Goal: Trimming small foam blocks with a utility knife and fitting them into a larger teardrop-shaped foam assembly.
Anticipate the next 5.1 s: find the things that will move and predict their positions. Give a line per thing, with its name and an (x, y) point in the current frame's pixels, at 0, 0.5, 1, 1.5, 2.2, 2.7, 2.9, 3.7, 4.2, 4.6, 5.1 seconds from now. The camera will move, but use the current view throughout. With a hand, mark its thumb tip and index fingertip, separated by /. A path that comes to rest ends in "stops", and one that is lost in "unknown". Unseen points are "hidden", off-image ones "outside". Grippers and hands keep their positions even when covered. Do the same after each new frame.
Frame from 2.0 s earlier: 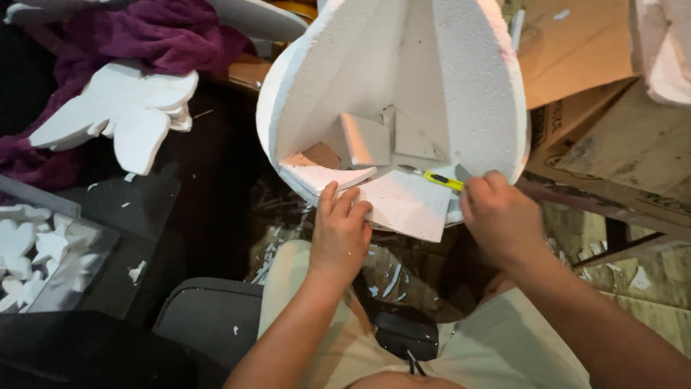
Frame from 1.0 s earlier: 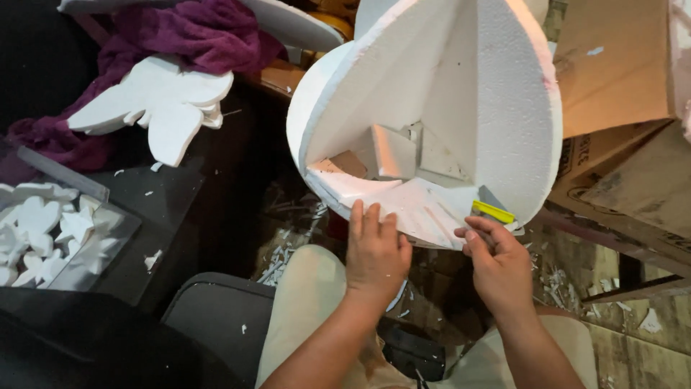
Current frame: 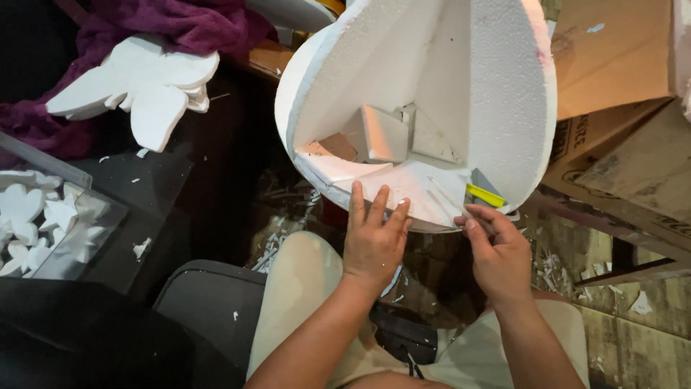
translucent glue stick: (447, 199) (435, 195) (432, 199) (429, 199) (431, 200) (438, 201) (471, 137) outside outside outside outside
left hand: (408, 219)/(406, 201) (371, 199)/(373, 195) (345, 190)/(349, 188) (386, 224)/(386, 208) (410, 223)/(399, 196) (395, 214)/(396, 197) (389, 221)/(396, 198) stops
right hand: (471, 221)/(470, 205) (450, 227)/(449, 211) (450, 222)/(447, 217) (450, 224)/(445, 219) (451, 224)/(445, 219) (455, 223)/(451, 217) (579, 106)/(591, 101) outside outside outside outside

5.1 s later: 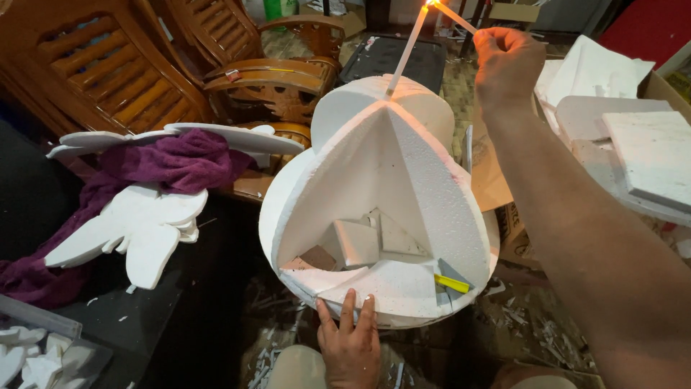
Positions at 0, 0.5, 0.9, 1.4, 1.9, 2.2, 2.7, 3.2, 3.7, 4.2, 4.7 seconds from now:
translucent glue stick: (457, 17) (460, 17) (461, 17) (460, 20) (461, 21) (458, 23) (461, 23) (462, 22) (464, 23) (464, 23) (489, 41)
right hand: (481, 29)/(474, 40) (480, 26)/(478, 51) (481, 26)/(474, 44) (476, 35)/(473, 36) (479, 29)/(469, 45) (474, 30)/(471, 39) (473, 30)/(468, 40) (473, 29)/(470, 38) (469, 30)/(475, 29) (469, 28)/(472, 29) (494, 51)/(500, 58)

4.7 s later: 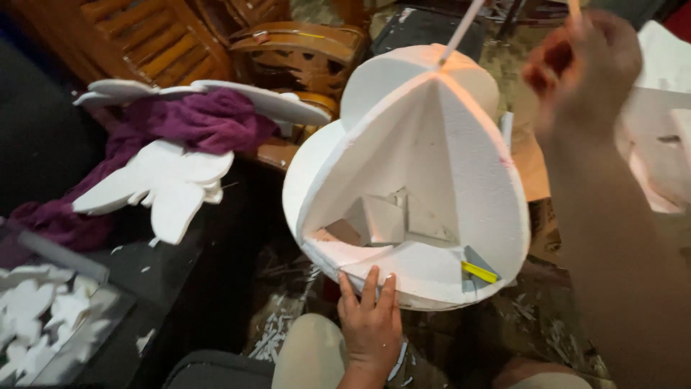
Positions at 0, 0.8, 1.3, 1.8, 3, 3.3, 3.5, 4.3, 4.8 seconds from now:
thin white foam sheet: (416, 270) (418, 273) (418, 273) (412, 271) (415, 274) (412, 271) (403, 278) (412, 302) (428, 320)
translucent glue stick: (574, 8) (527, 312) (482, 274) (477, 278) (501, 272) (440, 257) (383, 258) (385, 263) (380, 269)
left hand: (393, 295)/(394, 277) (379, 287)/(374, 278) (378, 285)/(374, 278) (396, 303)/(395, 315) (382, 278)/(372, 293) (383, 282)/(364, 289) (387, 286)/(356, 286) (392, 300)/(377, 303) (407, 311)/(398, 304)
right hand: (578, 20)/(582, 29) (509, 348)/(499, 331) (448, 313)/(454, 298) (452, 305)/(450, 300) (482, 309)/(461, 284) (452, 305)/(459, 257) (396, 268)/(384, 256) (384, 266)/(373, 260) (375, 271)/(369, 263)

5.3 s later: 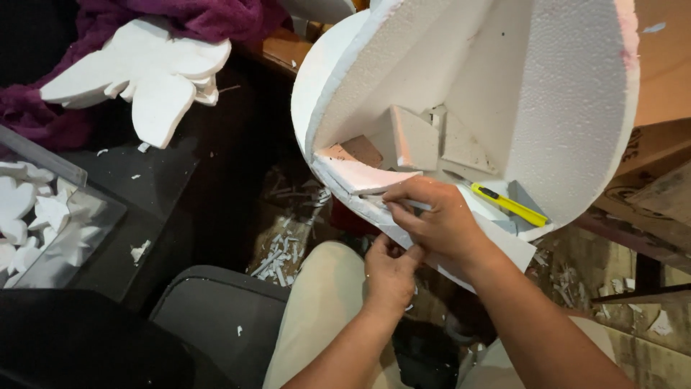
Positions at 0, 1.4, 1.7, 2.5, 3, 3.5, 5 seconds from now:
thin white foam sheet: (491, 249) (458, 260) (457, 260) (463, 256) (460, 258) (460, 259) (455, 268)
translucent glue stick: (402, 201) (441, 198) (431, 197) (462, 191) (444, 192) (454, 193) (433, 215)
right hand: (393, 206)/(383, 197) (424, 203)/(418, 195) (422, 204)/(415, 196) (446, 191)/(444, 182) (438, 193)/(435, 185) (442, 192)/(437, 185) (415, 207)/(414, 206)

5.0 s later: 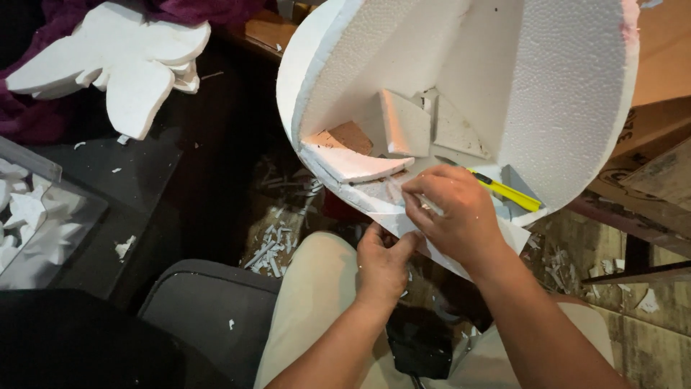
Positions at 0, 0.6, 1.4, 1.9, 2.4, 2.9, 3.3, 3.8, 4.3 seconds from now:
thin white foam sheet: (448, 254) (497, 239) (497, 239) (500, 239) (499, 239) (501, 239) (444, 252) (449, 251) (453, 247)
translucent glue stick: (425, 201) (398, 200) (409, 197) (401, 198) (416, 185) (404, 187) (398, 187) (406, 180) (442, 181)
right hand: (406, 194)/(405, 192) (386, 192)/(387, 194) (394, 195)/(391, 192) (390, 190)/(392, 187) (387, 182)/(395, 182) (380, 186)/(391, 185) (382, 194)/(384, 186) (383, 192)/(397, 198) (414, 181)/(413, 171)

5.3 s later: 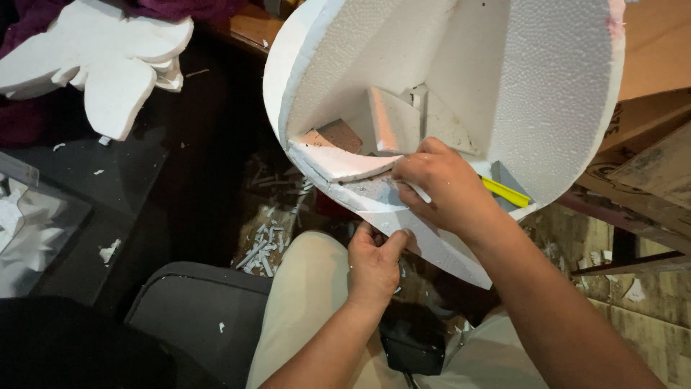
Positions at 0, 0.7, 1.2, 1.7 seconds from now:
thin white foam sheet: (443, 246) (443, 245) (446, 238) (457, 239)
right hand: (403, 190)/(400, 189) (404, 187)/(393, 185) (418, 159)/(418, 174) unknown

